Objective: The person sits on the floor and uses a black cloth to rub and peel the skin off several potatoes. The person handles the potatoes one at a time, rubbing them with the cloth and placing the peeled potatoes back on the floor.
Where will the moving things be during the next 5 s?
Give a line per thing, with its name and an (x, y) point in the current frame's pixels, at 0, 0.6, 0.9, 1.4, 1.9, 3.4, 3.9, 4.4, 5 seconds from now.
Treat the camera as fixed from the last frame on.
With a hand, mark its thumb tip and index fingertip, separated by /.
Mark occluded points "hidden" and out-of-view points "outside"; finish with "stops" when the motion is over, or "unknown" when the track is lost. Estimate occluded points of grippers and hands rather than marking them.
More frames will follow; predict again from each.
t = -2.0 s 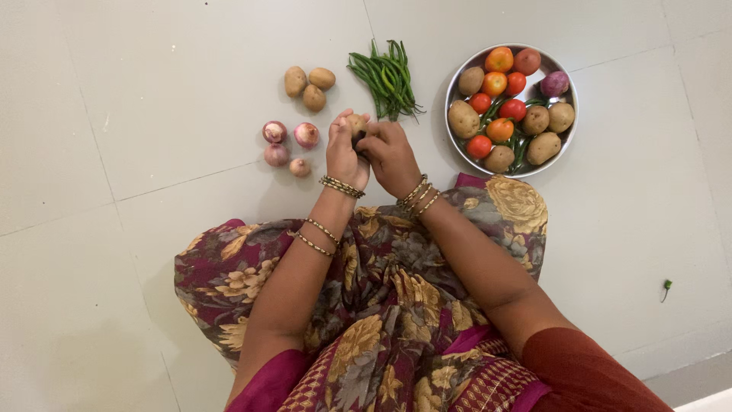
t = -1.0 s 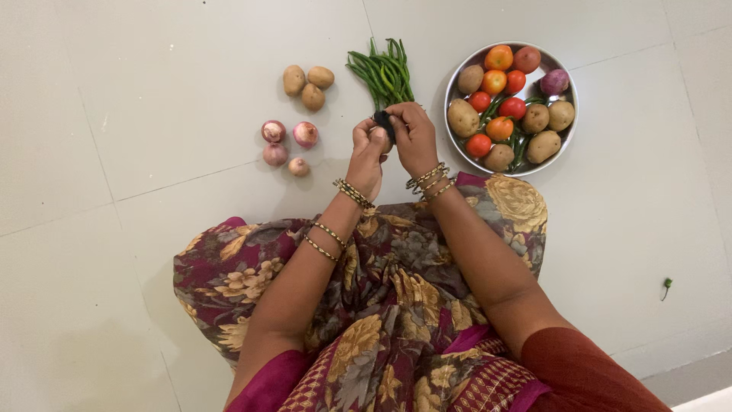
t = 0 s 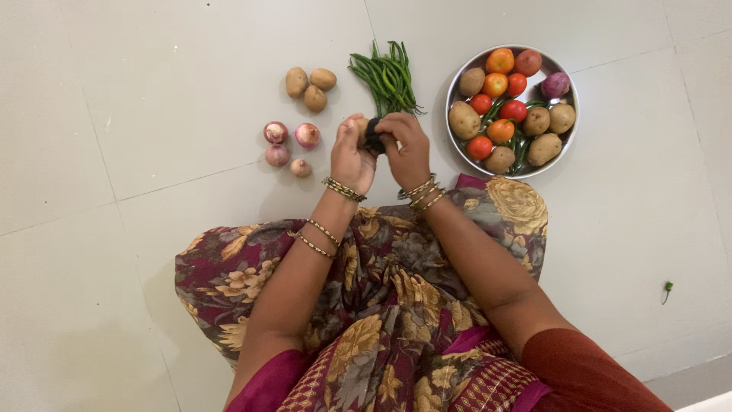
black cloth: (374, 136) (372, 133) (359, 140) (379, 131) (377, 131) (363, 142) (384, 138) (373, 157) (367, 162)
small brown potato: (361, 130) (371, 145) (358, 129) (376, 144) (375, 147) (361, 127) (328, 112) (298, 97) (296, 102)
left hand: (347, 121)/(359, 117) (362, 127)/(367, 121) (334, 120)/(354, 113) (361, 125)/(377, 122) (367, 127)/(372, 119) (344, 121)/(361, 117) (365, 126)/(366, 128) (310, 101)/(289, 90) (307, 108)/(287, 90)
right hand: (384, 136)/(381, 128) (381, 136)/(378, 129) (366, 153)/(363, 146) (387, 132)/(384, 125) (384, 133)/(382, 124) (370, 149)/(367, 141) (389, 144)/(387, 134) (382, 161)/(377, 155) (376, 165)/(369, 159)

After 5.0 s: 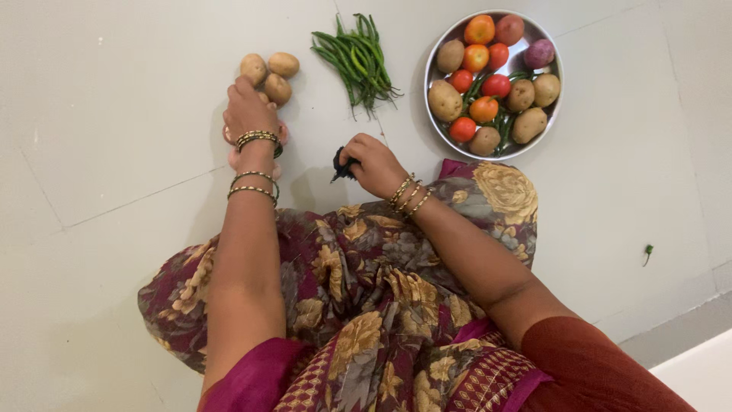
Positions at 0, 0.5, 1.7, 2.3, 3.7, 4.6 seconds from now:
black cloth: (343, 165) (357, 150) (512, 69) (455, 81) (346, 121) (343, 125)
large brown potato: (520, 95) (520, 95) hidden (441, 91) (350, 141) (344, 137)
left hand: (272, 107)/(248, 88) (281, 103)/(245, 78) (370, 189)/(359, 172) (374, 172)/(366, 160) (324, 118)/(349, 112) (319, 119)/(348, 110)
right hand: (353, 166)/(345, 161) (368, 151)/(360, 146) (498, 98)/(501, 79) (436, 101)/(444, 69) (352, 125)/(351, 116) (343, 141)/(340, 133)

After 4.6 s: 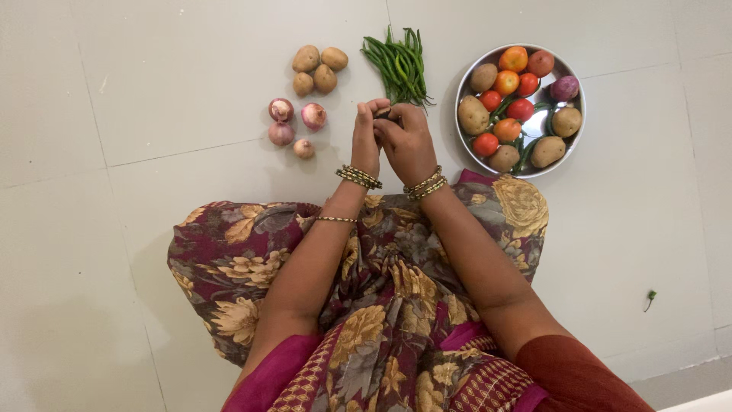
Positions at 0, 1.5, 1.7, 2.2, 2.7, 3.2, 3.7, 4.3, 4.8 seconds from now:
black cloth: (382, 116) hidden (399, 105) (396, 119) (392, 125) (386, 125) (406, 104) (389, 118) (381, 124)
large brown potato: (381, 126) (392, 132) (396, 126) (380, 121) (375, 116) (381, 115) (398, 126) (382, 118) (380, 111)
left hand: (358, 106)/(386, 104) (377, 107)/(393, 104) (394, 116)/(391, 106) (367, 104)/(372, 99) (370, 105)/(369, 97) (371, 103)/(378, 95) (398, 118)/(394, 105) (367, 105)/(374, 96) (364, 103)/(376, 93)
right hand: (378, 131)/(378, 122) (399, 113)/(397, 106) (408, 104)/(402, 103) (392, 122)/(397, 116) (386, 130)/(392, 122) (387, 129)/(390, 123) (412, 103)/(409, 101) (387, 129)/(392, 122) (381, 137)/(382, 132)

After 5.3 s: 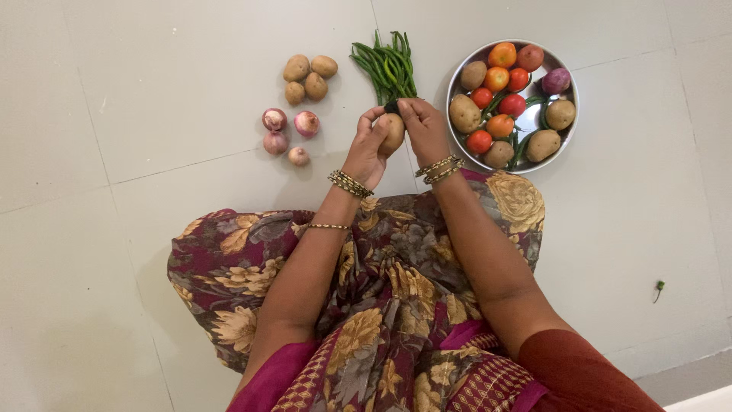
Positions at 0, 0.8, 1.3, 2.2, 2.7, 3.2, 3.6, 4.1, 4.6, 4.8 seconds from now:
black cloth: (391, 108) (364, 134) (395, 107) (368, 134) (387, 117) (392, 111) (395, 142) (423, 186) (433, 297) (435, 309)
large brown potato: (390, 132) (364, 116) (390, 131) (360, 114) (375, 125) (389, 135) (382, 151) (399, 188) (407, 295) (405, 305)
left hand: (379, 118)/(384, 110) (342, 106)/(356, 97) (384, 120)/(387, 110) (337, 107)/(359, 102) (361, 111)/(375, 106) (376, 123)/(384, 115) (375, 137)/(376, 126) (402, 190)/(398, 160) (413, 307)/(413, 251) (407, 320)/(404, 262)
right hand: (401, 105)/(395, 104) (369, 146)/(365, 139) (404, 109)/(398, 103) (371, 142)/(370, 136) (389, 126)/(388, 119) (399, 117)/(396, 111) (399, 153)/(396, 140) (428, 199)/(430, 189) (442, 309)/(448, 305) (441, 322)/(448, 318)

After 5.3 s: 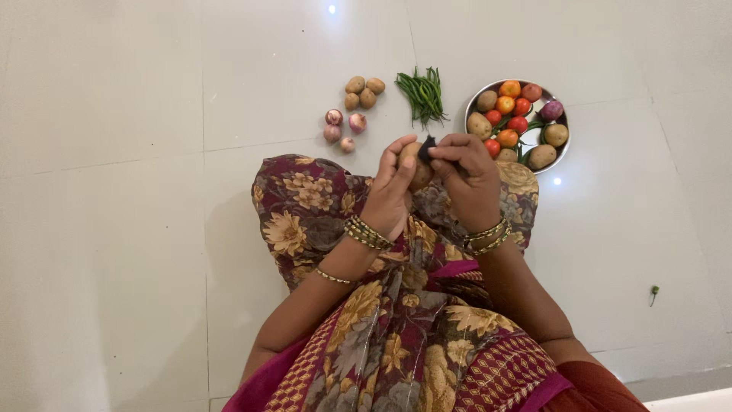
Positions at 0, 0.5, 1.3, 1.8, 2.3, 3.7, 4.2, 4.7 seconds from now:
black cloth: (428, 150) (425, 135) (397, 82) (404, 74) hidden (415, 83) (408, 78) (402, 87)
large brown potato: (415, 165) (418, 155) (397, 101) (402, 98) (407, 103) (414, 101) (405, 106) (393, 87)
left hand: (406, 156)/(414, 137) (406, 139)/(412, 131) (373, 71)/(402, 80) (383, 72)/(407, 80) (404, 87)/(403, 88) (417, 92)/(410, 92) (398, 91)/(399, 91) (379, 80)/(390, 77)
right hand: (433, 164)/(433, 153) (430, 144)/(428, 134) (400, 95)/(399, 90) (407, 82)/(405, 78) (414, 80)/(412, 76) (424, 81)/(419, 82) (413, 87)/(411, 80) (405, 96)/(404, 91)

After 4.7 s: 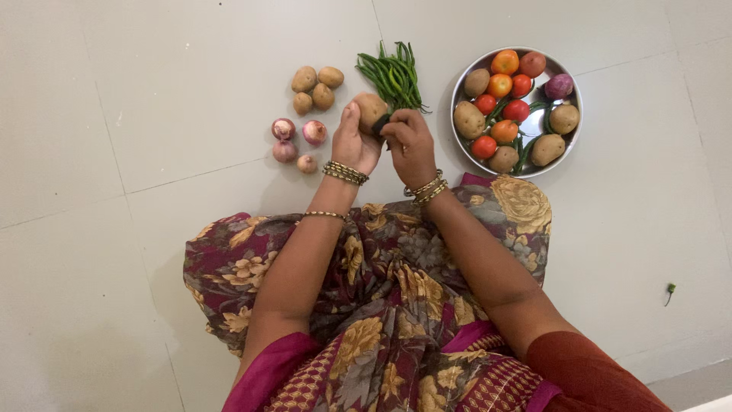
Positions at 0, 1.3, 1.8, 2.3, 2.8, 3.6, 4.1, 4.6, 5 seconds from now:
black cloth: (382, 124) (377, 130) (384, 127) (391, 124) (392, 118) (406, 121) (399, 135) stops
large brown potato: (369, 112) (378, 118) (393, 138) hidden hidden (383, 140) (377, 141) stops
left hand: (351, 105)/(365, 97) (361, 111)/(375, 102) (381, 116)/(396, 112) (385, 115)/(393, 113) (377, 108)/(390, 113) (374, 112)/(392, 121) (368, 108)/(392, 124) (387, 126)/(382, 134) (379, 121)/(387, 127)
right hand: (386, 135)/(385, 130) (380, 142)/(377, 135) (395, 125)/(392, 117) (391, 134)/(390, 98) (409, 114)/(411, 109) (429, 101)/(430, 105) (430, 114)/(427, 114) (425, 109)/(430, 89) (402, 132)/(409, 127)

